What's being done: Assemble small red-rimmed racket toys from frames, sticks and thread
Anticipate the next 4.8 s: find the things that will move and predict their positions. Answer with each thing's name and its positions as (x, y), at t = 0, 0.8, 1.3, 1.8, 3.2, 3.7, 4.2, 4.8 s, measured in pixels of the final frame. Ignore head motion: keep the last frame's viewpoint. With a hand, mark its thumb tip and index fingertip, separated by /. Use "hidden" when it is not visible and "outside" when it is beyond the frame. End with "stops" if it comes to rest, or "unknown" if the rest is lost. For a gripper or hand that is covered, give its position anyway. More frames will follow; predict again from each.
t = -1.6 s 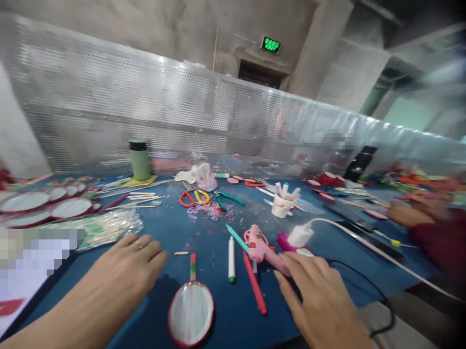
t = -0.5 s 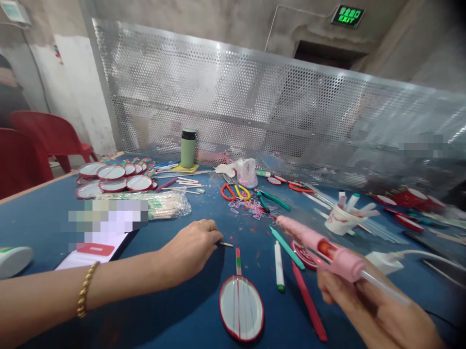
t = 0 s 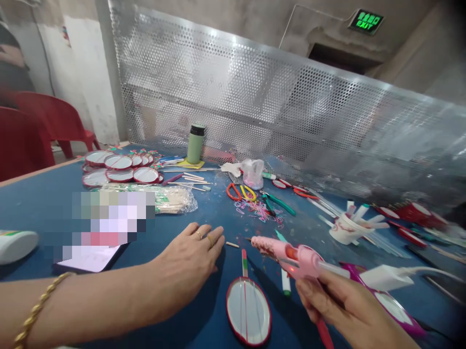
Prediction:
pink hot glue gun: (297, 259) (280, 254) (274, 251) stops
right hand: (292, 279)/(300, 305) (275, 271)/(282, 294) (271, 268)/(281, 292) (268, 266)/(278, 290) (268, 262)/(280, 291) stops

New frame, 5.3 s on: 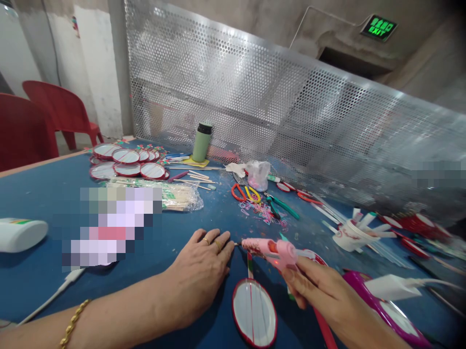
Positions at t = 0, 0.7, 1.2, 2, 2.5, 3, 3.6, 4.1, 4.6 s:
pink hot glue gun: (280, 252) (282, 252) (279, 251) (279, 251) (281, 252) (352, 253) (330, 285) (326, 289) (332, 293)
right hand: (277, 264)/(287, 293) (280, 264)/(290, 290) (277, 263)/(288, 290) (277, 262)/(289, 292) (278, 262)/(291, 292) (343, 273)/(341, 300) (359, 309)/(340, 290) (353, 310)/(335, 292) outside/(280, 280)

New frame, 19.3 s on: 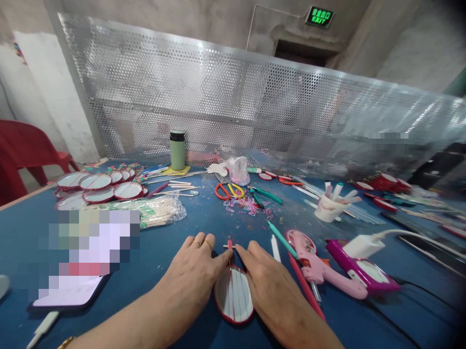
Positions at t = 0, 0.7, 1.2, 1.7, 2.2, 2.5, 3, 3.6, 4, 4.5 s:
left hand: (219, 261)/(231, 251) (218, 259)/(231, 252) (218, 261)/(232, 252) (219, 263)/(230, 252) (218, 261)/(231, 252) (218, 260)/(231, 252) (217, 260)/(230, 253) (217, 261)/(231, 253) (213, 261)/(233, 254) (214, 314)/(221, 256)
right hand: (250, 265)/(233, 258) (251, 266)/(233, 257) (250, 265)/(233, 260) (250, 266)/(232, 256) (249, 265)/(232, 253) (252, 266)/(234, 251) (252, 267)/(232, 256) (252, 265)/(232, 251) (270, 292)/(252, 258) (251, 315)/(258, 273)

